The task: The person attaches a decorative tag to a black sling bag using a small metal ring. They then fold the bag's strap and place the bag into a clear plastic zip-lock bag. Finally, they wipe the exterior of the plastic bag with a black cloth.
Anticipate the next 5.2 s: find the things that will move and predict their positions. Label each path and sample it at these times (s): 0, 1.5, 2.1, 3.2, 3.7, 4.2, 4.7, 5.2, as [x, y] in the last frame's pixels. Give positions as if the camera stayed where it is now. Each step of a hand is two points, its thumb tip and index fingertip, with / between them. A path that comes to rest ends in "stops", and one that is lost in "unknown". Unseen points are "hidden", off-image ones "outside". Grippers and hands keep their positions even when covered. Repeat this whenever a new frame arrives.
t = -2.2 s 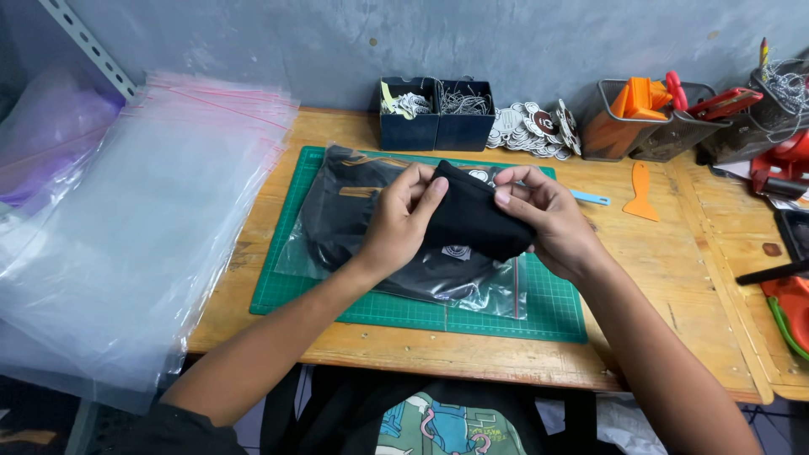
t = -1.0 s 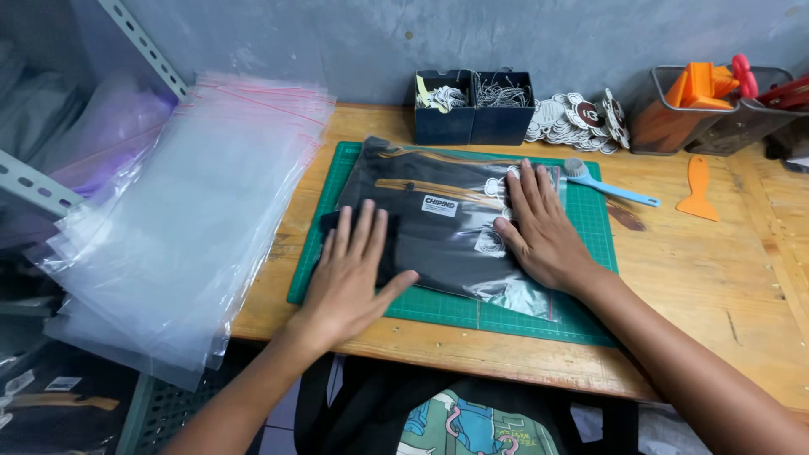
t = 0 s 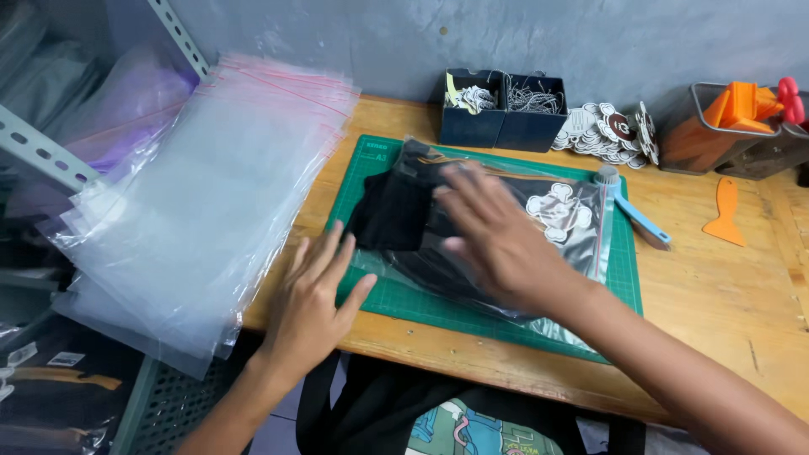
black cloth: [391, 212] [478, 190] [489, 216] [561, 208] [567, 259] [558, 254] [552, 214] [591, 175]
black sling bag in clear zip-lock bag: [487, 238] [486, 233] [474, 239] [480, 235] [478, 235] [468, 231] [476, 232] [476, 230]
left hand: [376, 282]/[353, 238] [412, 259]/[402, 212] [455, 253]/[441, 193] [470, 260]/[467, 197] [472, 264]/[471, 202] [468, 257]/[461, 196] [469, 258]/[465, 197] [525, 290]/[528, 235]
right hand: [447, 248]/[437, 194] [447, 192]/[460, 161] [452, 231]/[458, 181] [519, 211]/[555, 168] [518, 269]/[547, 220] [513, 271]/[535, 217] [513, 225]/[534, 179] [589, 161]/[585, 161]

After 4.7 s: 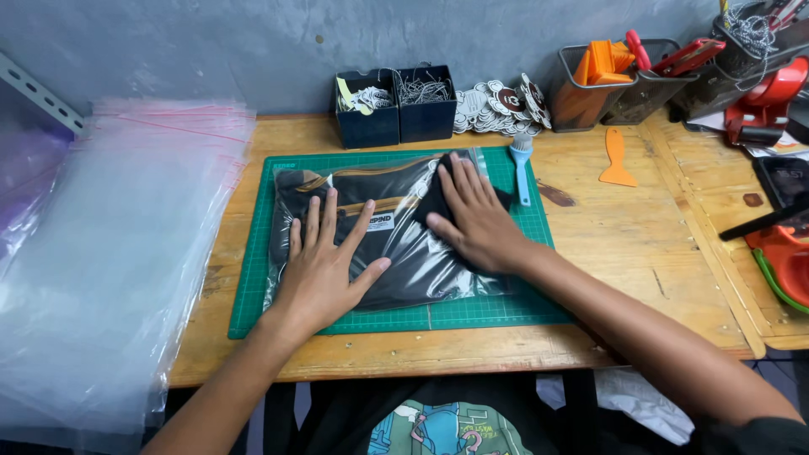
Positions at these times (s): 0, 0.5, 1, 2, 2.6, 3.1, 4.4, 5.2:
black cloth: [460, 200] [493, 154] [533, 136] [531, 135] [498, 118] [307, 252] [416, 184] [466, 245]
black sling bag in clear zip-lock bag: [386, 234] [386, 232] [390, 230] [400, 184] [418, 222] [410, 219] [408, 238] [403, 238]
left hand: [387, 261]/[372, 202] [444, 279]/[437, 226] [512, 305]/[499, 261] [480, 122]/[478, 123] [293, 242]/[303, 249] [281, 275]/[275, 304] [352, 272]/[319, 220] [353, 273]/[319, 219]
right hand: [426, 218]/[438, 169] [487, 141]/[486, 142] [554, 87]/[534, 103] [561, 95]/[543, 106] [505, 104]/[491, 98] [297, 295]/[288, 246] [394, 217]/[407, 171] [433, 321]/[444, 247]

